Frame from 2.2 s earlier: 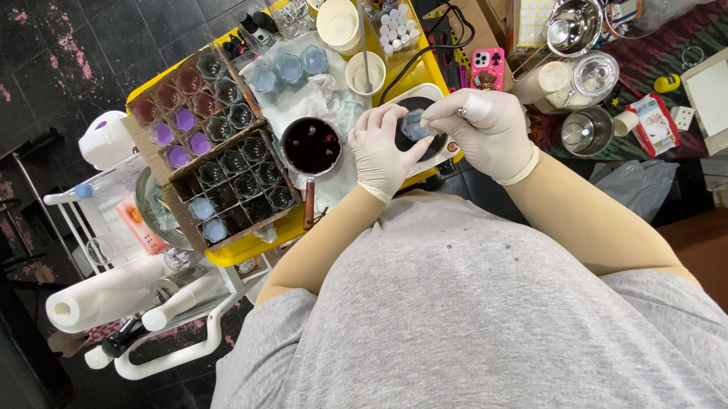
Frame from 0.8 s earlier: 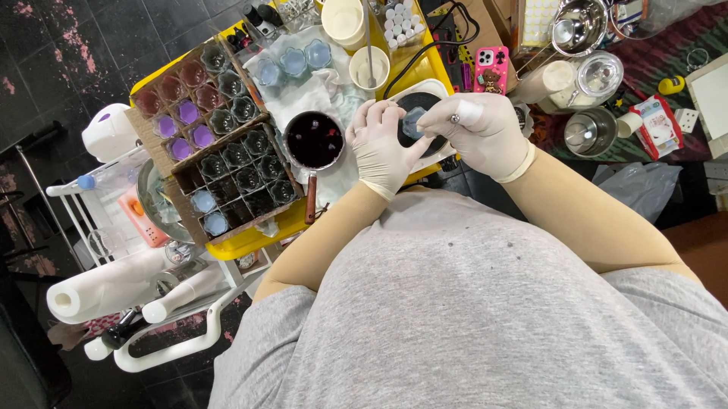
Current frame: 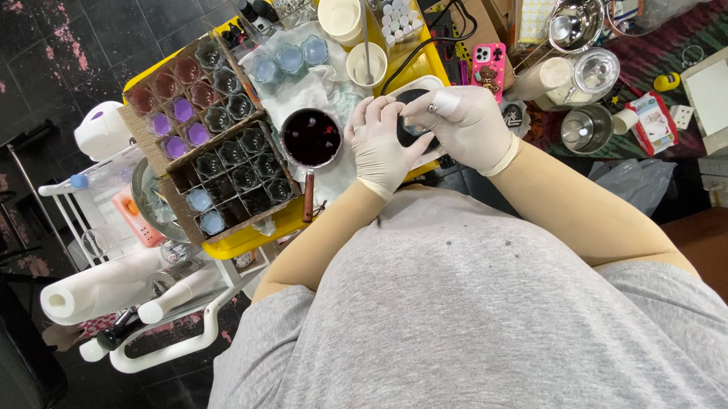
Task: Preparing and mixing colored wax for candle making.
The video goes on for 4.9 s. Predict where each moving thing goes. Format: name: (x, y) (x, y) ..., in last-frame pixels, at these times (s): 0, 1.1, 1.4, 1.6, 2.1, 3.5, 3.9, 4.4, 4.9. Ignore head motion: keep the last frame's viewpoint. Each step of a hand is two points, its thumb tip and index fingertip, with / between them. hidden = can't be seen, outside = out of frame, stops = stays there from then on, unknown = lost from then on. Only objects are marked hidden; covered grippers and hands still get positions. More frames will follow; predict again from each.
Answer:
small flower-shaped glass candle cup: (412, 123) (402, 131) (387, 143) (376, 147) (366, 155) (346, 147) (350, 145) stops
long thin metal stirring spoon: (419, 115) (426, 126) (402, 147) (396, 157) (365, 168) (352, 142) (360, 143) (369, 126) (390, 112)
left hand: (430, 140)/(402, 107) (416, 150)/(395, 120) (402, 163)/(380, 132) (391, 165)/(365, 139) (388, 171)/(363, 144) (362, 160)/(337, 137) (369, 162)/(346, 136) (362, 155)/(336, 131) (351, 160)/(332, 130)
right hand: (413, 118)/(410, 112) (421, 130)/(415, 132) (401, 153)/(393, 152) (392, 166)/(386, 164) (372, 173)/(356, 174) (354, 136)/(350, 142) (361, 140)/(362, 143) (377, 122)/(375, 127) (412, 97)/(404, 103)

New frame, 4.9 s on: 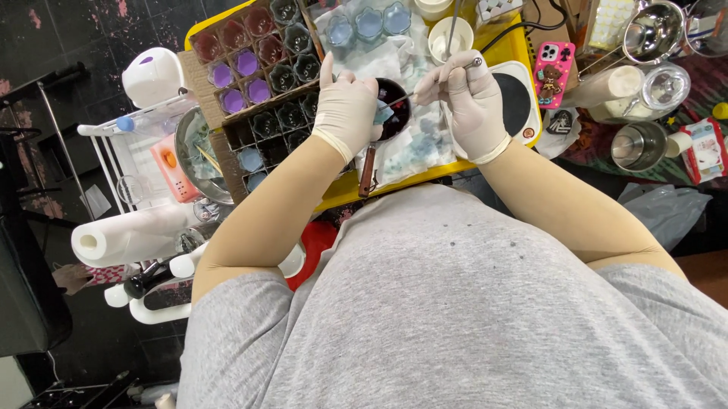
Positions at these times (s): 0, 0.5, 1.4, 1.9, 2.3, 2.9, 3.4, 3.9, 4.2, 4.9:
small flower-shaped glass candle cup: (379, 112) (373, 113) (368, 101) (365, 94) (356, 96) (356, 99) (363, 99) (362, 98) (359, 100) (360, 106)
long thin metal stirring spoon: (429, 85) (429, 87) (427, 92) (438, 84) (426, 80) (429, 86) (436, 92) (428, 107) (430, 105) (406, 117)
left hand: (377, 134)/(363, 99) (369, 122)/(358, 90) (355, 92)/(366, 82) (356, 112)/(362, 78) (354, 120)/(351, 82) (351, 117)/(352, 82) (361, 114)/(354, 79) (360, 111)/(354, 79) (358, 118)/(349, 81) (349, 121)/(352, 87)
right hand: (455, 72)/(444, 77) (462, 66)/(452, 74) (455, 84)/(447, 89) (483, 71)/(469, 71) (467, 64)/(459, 60) (469, 76)/(462, 69) (483, 83)/(479, 74) (471, 96)/(466, 89) (471, 97)/(469, 89) (418, 119)/(414, 117)

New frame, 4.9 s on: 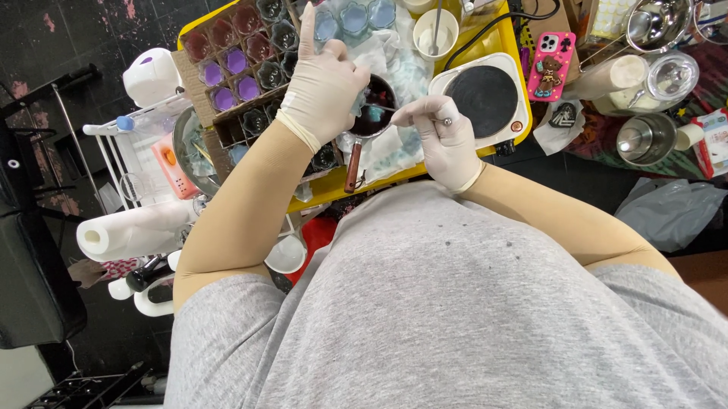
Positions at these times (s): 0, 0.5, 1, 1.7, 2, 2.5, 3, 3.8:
small flower-shaped glass candle cup: (357, 102) (332, 95) (330, 72) (342, 66) (337, 63) (368, 43) (504, 79) (563, 99)
long thin metal stirring spoon: (404, 112) (424, 109) (427, 110) (461, 94) (473, 92) (489, 108) (444, 133) (475, 126)
left hand: (348, 118)/(349, 84) (347, 116)/(336, 82) (343, 94)/(330, 65) (354, 91)/(346, 62) (350, 90)/(341, 59) (373, 76)/(364, 31) (472, 95)/(506, 71) (431, 172)/(438, 151)
right hand: (415, 115)/(411, 112) (452, 106)/(446, 94) (467, 108)/(455, 98) (494, 92)/(491, 85) (502, 89)/(502, 84) (504, 110)/(500, 105) (450, 156)/(443, 150) (484, 143)/(476, 144)

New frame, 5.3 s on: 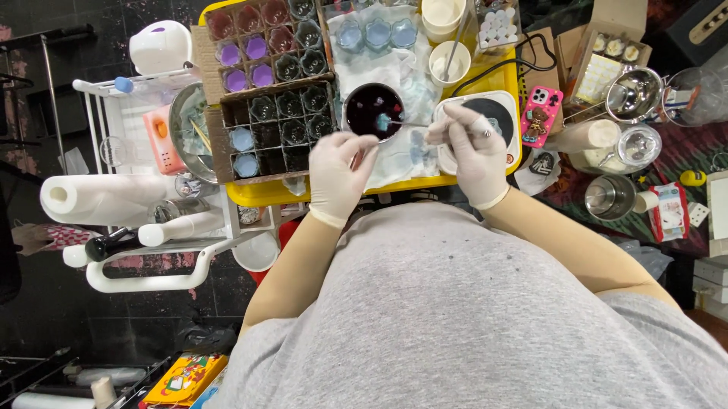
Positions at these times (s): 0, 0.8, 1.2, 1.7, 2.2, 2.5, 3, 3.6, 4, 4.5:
long thin metal stirring spoon: (438, 127) (427, 92) (433, 91) (434, 106) (435, 104) (435, 105) (435, 105) (557, 127) (516, 117) (495, 103)
left hand: (377, 151)/(374, 145) (387, 124)/(386, 119) (377, 125)/(377, 119) (360, 138)/(355, 96) (352, 143)/(352, 87) (345, 144)/(356, 112) (332, 152)/(344, 121) (413, 152)/(412, 128) (460, 158)/(461, 110) (456, 161)/(456, 125)
right hand: (452, 127)/(446, 110) (435, 78)/(421, 70) (447, 75)/(432, 67) (447, 95)/(434, 87) (451, 93)/(439, 86) (451, 93)/(439, 86) (451, 94)/(439, 86) (597, 135)/(575, 129) (529, 110)/(513, 112) (500, 96)/(495, 100)

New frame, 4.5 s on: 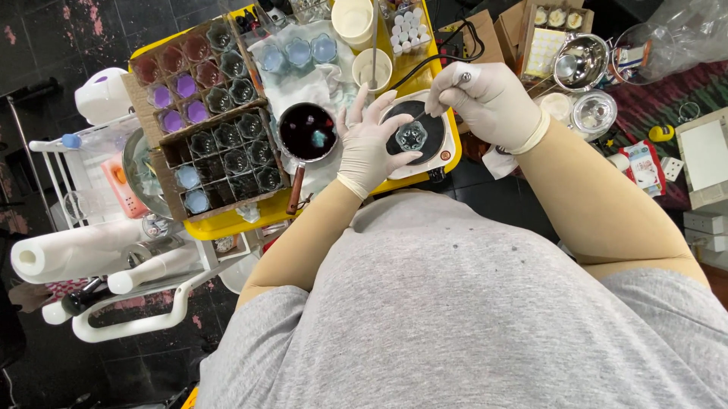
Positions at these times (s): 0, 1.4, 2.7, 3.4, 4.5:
long thin metal stirring spoon: (437, 103) (443, 121) stops
left hand: (416, 161)/(409, 127) (420, 154)/(398, 135) (427, 155)/(393, 124) (416, 154)/(407, 127) (426, 151)/(402, 131)
right hand: (440, 96)/(436, 101) (445, 128)/(443, 128) (441, 133)/(442, 132) (445, 138)/(445, 134) (447, 131)/(445, 129)

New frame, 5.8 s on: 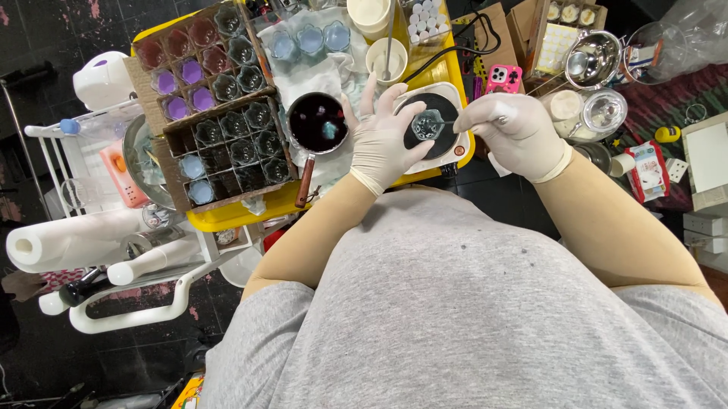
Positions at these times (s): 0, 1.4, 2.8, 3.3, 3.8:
small flower-shaped glass candle cup: (428, 124) (437, 89) stops
long thin metal stirring spoon: (466, 122) (464, 101) (486, 76) (478, 75) (472, 72)
left hand: (429, 147)/(422, 112) (339, 119)/(338, 107) (352, 125)/(353, 112) stops
right hand: (468, 125)/(466, 127) (466, 107)/(458, 104) (496, 75)/(485, 78) (487, 72)/(477, 73) (473, 68)/(468, 69)

